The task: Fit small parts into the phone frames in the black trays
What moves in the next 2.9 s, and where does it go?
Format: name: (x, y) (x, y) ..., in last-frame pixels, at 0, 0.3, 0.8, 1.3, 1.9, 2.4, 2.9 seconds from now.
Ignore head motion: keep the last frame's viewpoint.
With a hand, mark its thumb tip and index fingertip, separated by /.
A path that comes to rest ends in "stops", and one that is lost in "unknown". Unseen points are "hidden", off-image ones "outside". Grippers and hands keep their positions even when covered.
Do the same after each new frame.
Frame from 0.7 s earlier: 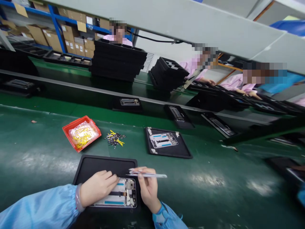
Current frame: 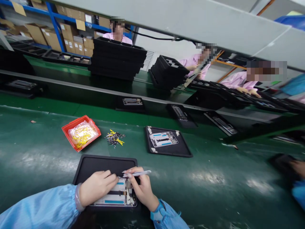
silver metal tweezers: (137, 174) (140, 177) (137, 177) (131, 180) stops
right hand: (131, 174)/(129, 174) (132, 176)/(130, 176) (130, 176)/(127, 175) (126, 180)/(122, 181) stops

